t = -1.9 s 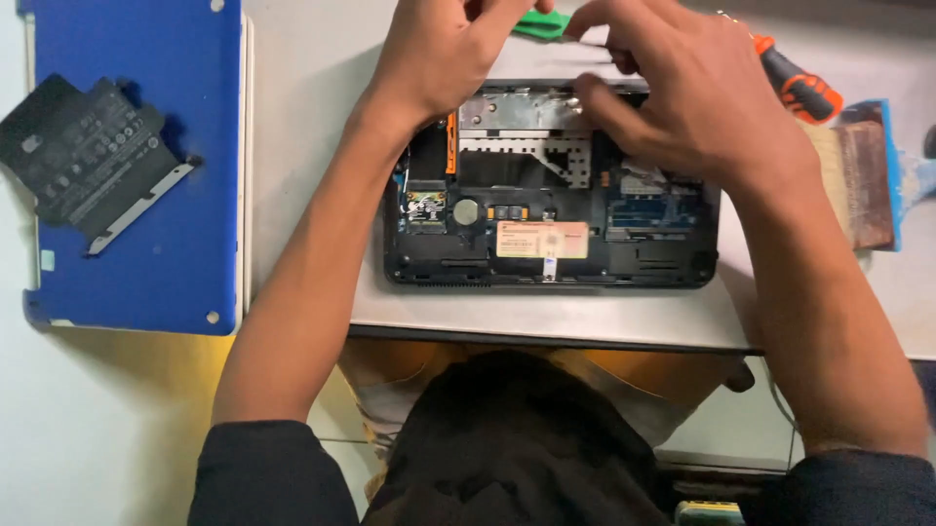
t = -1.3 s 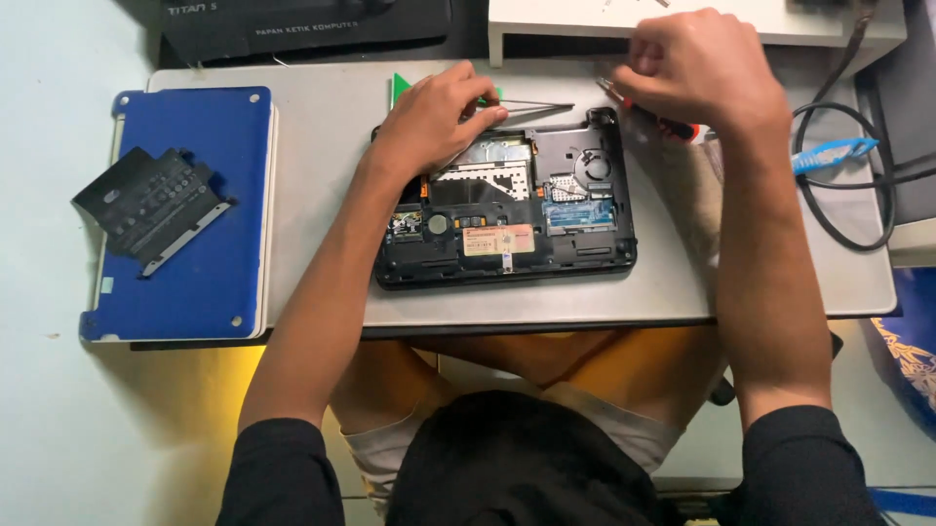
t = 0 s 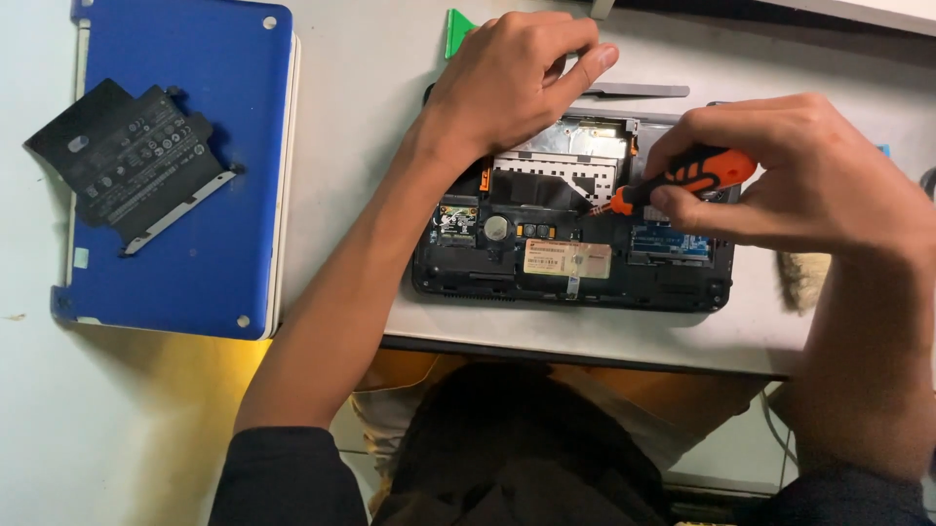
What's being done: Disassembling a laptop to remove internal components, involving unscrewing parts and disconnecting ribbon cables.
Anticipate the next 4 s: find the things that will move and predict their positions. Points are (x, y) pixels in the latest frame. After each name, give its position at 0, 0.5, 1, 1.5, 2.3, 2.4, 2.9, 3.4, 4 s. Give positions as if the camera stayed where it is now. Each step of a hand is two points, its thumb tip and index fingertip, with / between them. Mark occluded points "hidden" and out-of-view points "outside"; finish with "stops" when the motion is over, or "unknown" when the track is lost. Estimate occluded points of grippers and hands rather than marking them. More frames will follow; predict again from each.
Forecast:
orange and black screwdriver: (680, 180) (607, 211) (600, 200) (607, 190) (601, 205) (594, 205) (600, 208) (608, 201) (620, 206)
left hand: (605, 52)/(581, 63) (599, 47)/(577, 62) (597, 45)/(566, 71) outside/(571, 40) (584, 59)/(566, 85) (579, 96)/(572, 109) (567, 218)/(576, 203) (568, 224)/(576, 198) (566, 194)/(570, 193)
right hand: (668, 212)/(662, 176) (578, 205)/(644, 204) (596, 178)/(681, 215) (574, 185)/(638, 141) (553, 192)/(615, 155) (585, 174)/(601, 156) (596, 212)/(611, 160) (571, 164)/(636, 147) (563, 200)/(629, 132)

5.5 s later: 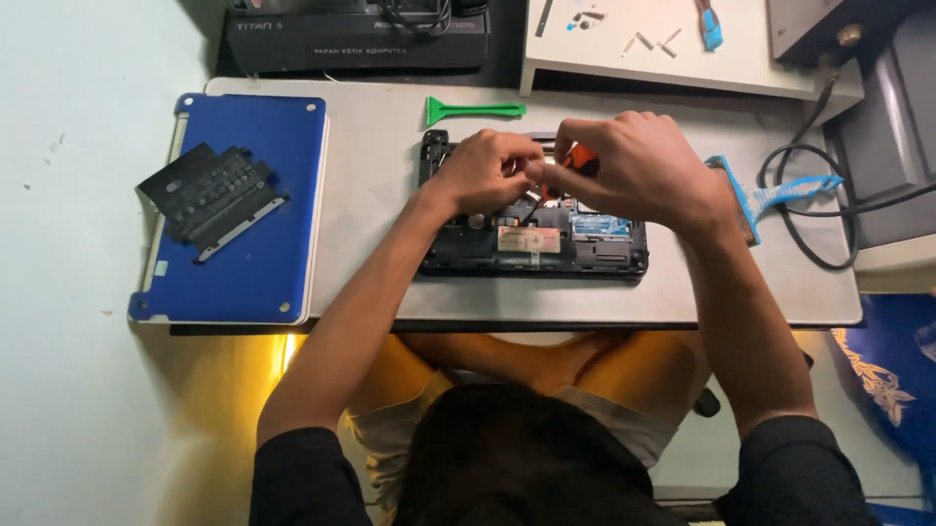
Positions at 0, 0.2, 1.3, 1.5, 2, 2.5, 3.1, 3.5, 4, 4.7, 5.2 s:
orange and black screwdriver: (567, 167) (562, 170) (572, 183) (564, 182) (555, 173) (542, 168) (548, 168) (563, 175) (558, 167) (596, 103) (616, 112)
tiny dark screw: hidden hidden hidden hidden hidden hidden hidden hidden hidden (500, 125) (403, 106)
left hand: (531, 177)/(537, 179) (543, 179)/(533, 183) outside (434, 355)/(440, 321) (540, 173)/(537, 187) (540, 163)/(541, 172) (528, 168)/(523, 194) (540, 166)/(533, 204) (531, 168)/(530, 197) (496, 123)/(500, 122) (401, 115)/(404, 94)
right hand: (537, 172)/(576, 163) (547, 170)/(554, 152) (558, 182)/(572, 173) (554, 191)/(548, 167) (525, 196)/(553, 154) (517, 166)/(555, 152) (527, 178)/(566, 149) (559, 177)/(561, 150) (543, 177)/(560, 147) (588, 101)/(606, 79) (611, 110)/(627, 98)

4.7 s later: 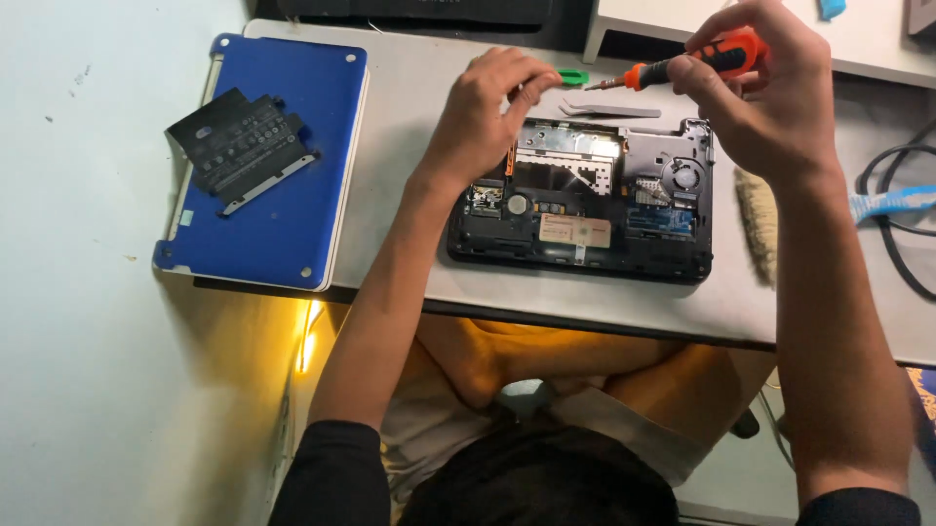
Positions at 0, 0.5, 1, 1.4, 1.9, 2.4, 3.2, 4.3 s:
orange and black screwdriver: (680, 67) (700, 82) (693, 97) (700, 61) (656, 88) (659, 91) (545, 66) (516, 49)
tiny dark screw: (557, 86) (433, 61) (421, 81) stops
left hand: (554, 84)/(557, 82) (440, 67)/(446, 42) (407, 55)/(428, 21) (562, 85)/(583, 85) outside/(481, 35) (469, 50)/(439, 95) (495, 114)/(503, 105) (484, 89)/(498, 94)
right hand: (671, 64)/(698, 36) (694, 80)/(716, 65) (687, 95)/(713, 72) (708, 74)/(727, 61) (676, 96)/(674, 77) (657, 96)/(661, 78) (539, 72)/(541, 56) (499, 29)/(513, 11)

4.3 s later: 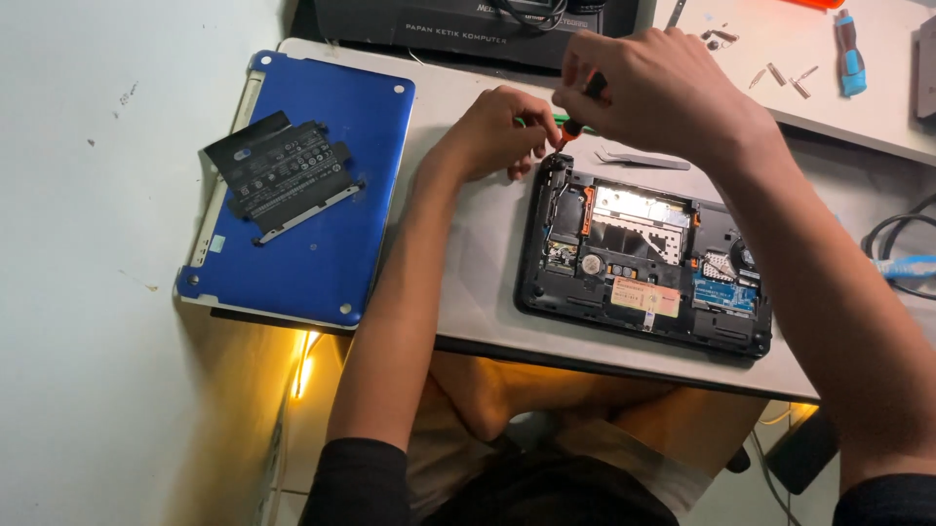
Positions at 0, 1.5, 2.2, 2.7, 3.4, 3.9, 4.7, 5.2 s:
orange and black screwdriver: (582, 111) (563, 108) (573, 109) (574, 100) (647, 78) (660, 86) (730, 105) (769, 115)
left hand: (538, 143)/(553, 149) (548, 116)/(549, 149) (556, 107)/(552, 147) (561, 101)/(554, 145) (556, 129)/(554, 115) (536, 91)/(531, 94) (497, 79)/(495, 88) (488, 111)/(488, 114)
right hand: (569, 91)/(583, 74) (570, 128)/(569, 76) (536, 114)/(578, 58) (561, 90)/(594, 68) (659, 54)/(669, 44) (684, 61)/(687, 70) (833, 60)/(789, 100) (822, 75)/(809, 97)

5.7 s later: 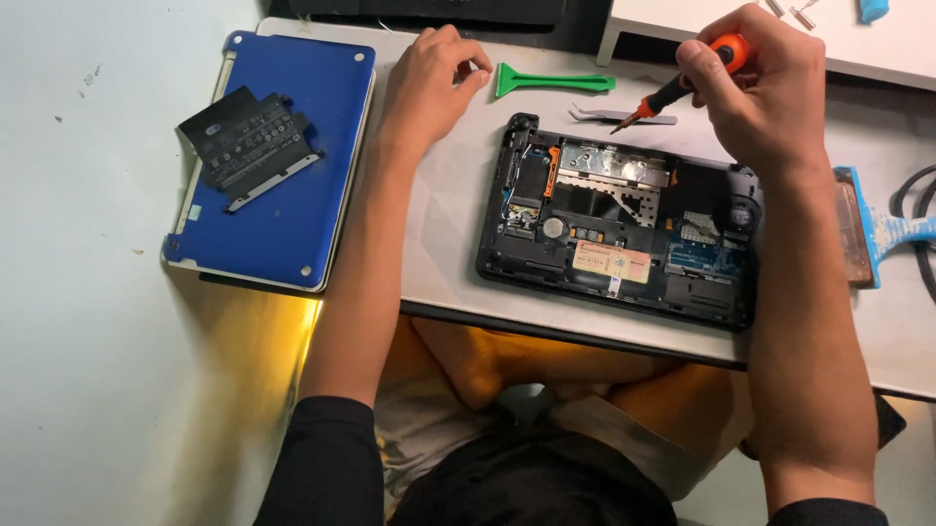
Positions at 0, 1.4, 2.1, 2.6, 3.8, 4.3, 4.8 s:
orange and black screwdriver: (680, 85) (875, 148) (822, 133) (823, 137) (815, 144) (808, 138) (812, 130)
left hand: (480, 72)/(483, 74) (729, 215)/(758, 153) (724, 223)/(761, 165) (721, 232)/(756, 174) (714, 232)/(756, 179) (709, 228)/(755, 182) (713, 230)/(766, 186)
right hand: (681, 47)/(696, 48) (921, 117)/(916, 131) (806, 140)/(827, 119) (801, 130)/(860, 135) (792, 159)/(813, 125) (765, 119)/(841, 136) (818, 127)/(834, 140)

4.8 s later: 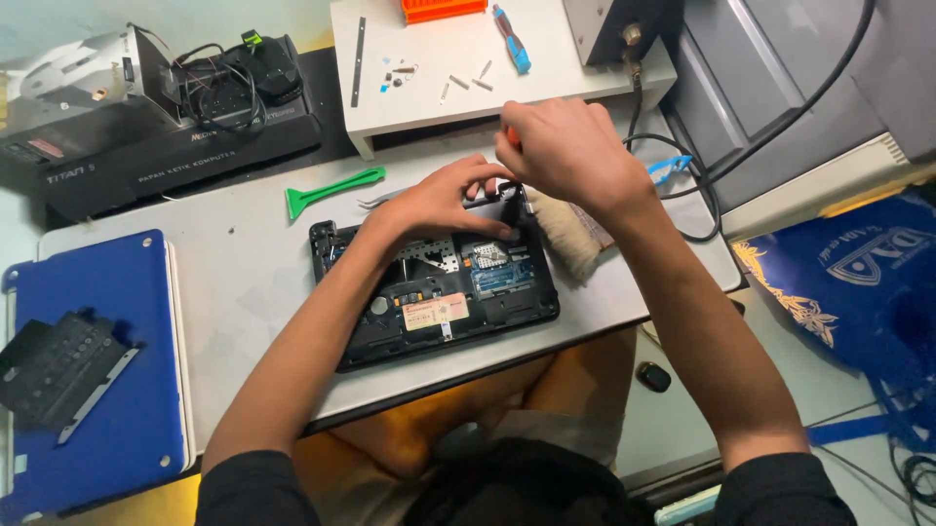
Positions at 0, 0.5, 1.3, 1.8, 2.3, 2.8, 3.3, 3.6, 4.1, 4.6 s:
orange and black screwdriver: (510, 140) (513, 148) (518, 161) (508, 155) (512, 151) (514, 145) (514, 149) (522, 145) (528, 151) (527, 153)
left hand: (501, 238)/(519, 185) (502, 233)/(486, 199) (498, 236)/(506, 193) (498, 234)/(508, 185) (499, 234)/(503, 192) (500, 233)/(497, 191) (498, 233)/(497, 187) (499, 228)/(501, 187) (498, 217)/(506, 191) (499, 218)/(506, 193)
right hand: (511, 137)/(530, 140) (504, 145)/(517, 137) (500, 125)/(539, 133) (502, 157)/(516, 139) (487, 141)/(527, 135) (482, 166)/(527, 132) (502, 168)/(522, 137) (511, 148)/(529, 128) (522, 148)/(536, 135) (519, 150)/(530, 137)

